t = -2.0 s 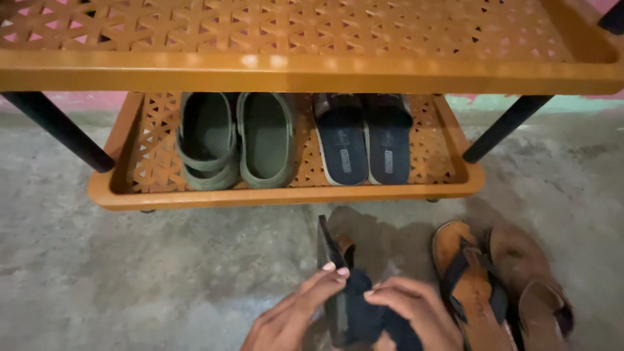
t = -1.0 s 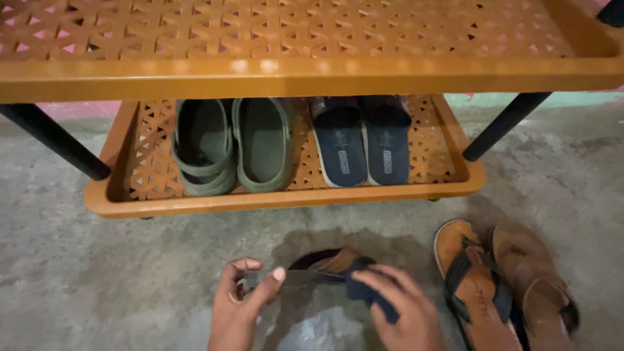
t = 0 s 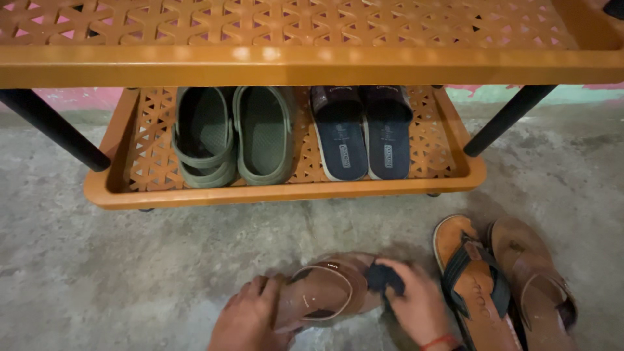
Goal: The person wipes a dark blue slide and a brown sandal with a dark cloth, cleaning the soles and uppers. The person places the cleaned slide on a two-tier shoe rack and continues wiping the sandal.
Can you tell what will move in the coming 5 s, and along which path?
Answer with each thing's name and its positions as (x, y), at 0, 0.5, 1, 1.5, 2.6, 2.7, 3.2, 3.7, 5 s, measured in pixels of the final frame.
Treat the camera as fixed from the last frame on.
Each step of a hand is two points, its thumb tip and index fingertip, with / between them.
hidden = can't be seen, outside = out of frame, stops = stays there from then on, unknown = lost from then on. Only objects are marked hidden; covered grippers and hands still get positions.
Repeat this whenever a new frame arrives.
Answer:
brown leather sandal: (324, 292) (335, 300) (352, 299) (342, 289) (326, 297) (327, 294) (325, 292) (331, 290) (331, 267)
dark wiping cloth: (383, 279) (364, 269) (416, 271) (403, 273) (374, 272) (372, 281) (369, 270) (405, 259) (375, 263)
left hand: (287, 336)/(283, 273) (304, 313)/(315, 275) (307, 307)/(323, 275) (295, 325)/(305, 261) (291, 292)/(307, 302) (291, 292)/(308, 302) (290, 285)/(310, 298) (291, 282)/(301, 299) (292, 276)/(285, 292)
right hand: (391, 290)/(384, 258) (378, 298)/(364, 256) (417, 287)/(406, 247) (408, 294)/(395, 248) (376, 291)/(374, 250) (368, 294)/(367, 256) (361, 284)/(368, 257) (392, 265)/(401, 249) (381, 291)/(376, 249)

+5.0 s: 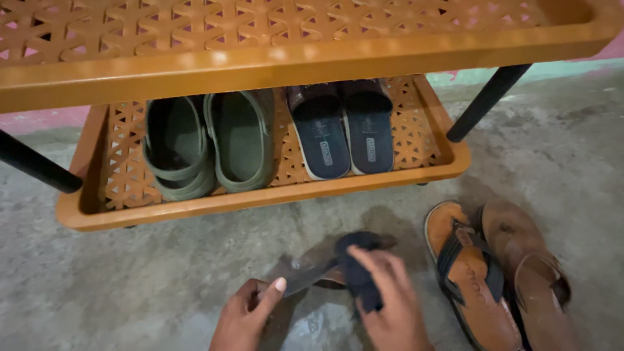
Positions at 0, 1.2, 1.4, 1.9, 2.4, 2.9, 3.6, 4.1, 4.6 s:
brown leather sandal: (318, 271) (309, 283) (318, 282) (314, 267) (322, 264) (329, 262) (319, 272) (304, 281) (303, 275)
dark wiping cloth: (359, 265) (341, 275) (327, 295) (408, 248) (321, 312) (310, 311) (368, 250) (353, 274) (356, 282)
left hand: (278, 284)/(273, 301) (287, 297)/(281, 305) (295, 321)/(276, 298) (276, 295)/(262, 285) (290, 315)/(281, 264) (296, 321)/(281, 265) (267, 308)/(268, 277) (282, 329)/(261, 274) (282, 303)/(267, 265)
right hand: (367, 293)/(359, 251) (356, 316)/(328, 271) (352, 321)/(320, 285) (417, 257)/(420, 219) (340, 322)/(320, 295) (338, 322)/(313, 302) (387, 285)/(368, 249) (362, 298)/(346, 264) (368, 298)/(355, 266)

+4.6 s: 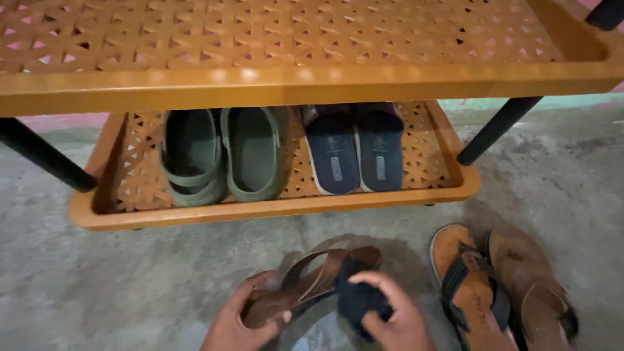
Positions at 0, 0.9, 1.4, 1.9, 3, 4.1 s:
brown leather sandal: (307, 288) (316, 291) (315, 291) (317, 289) (318, 296) (310, 309)
dark wiping cloth: (360, 297) (361, 299) (353, 297) (367, 294) (347, 311) (373, 284)
left hand: (286, 315)/(272, 276) (280, 305)/(283, 312) (280, 303)/(282, 311) (283, 305)/(284, 318) (272, 291)/(292, 305) (254, 291)/(269, 300)
right hand: (371, 314)/(360, 281) (364, 320)/(358, 279) (357, 321)/(361, 269) (362, 318)/(368, 263) (354, 327)/(344, 282) (386, 311)/(364, 272)

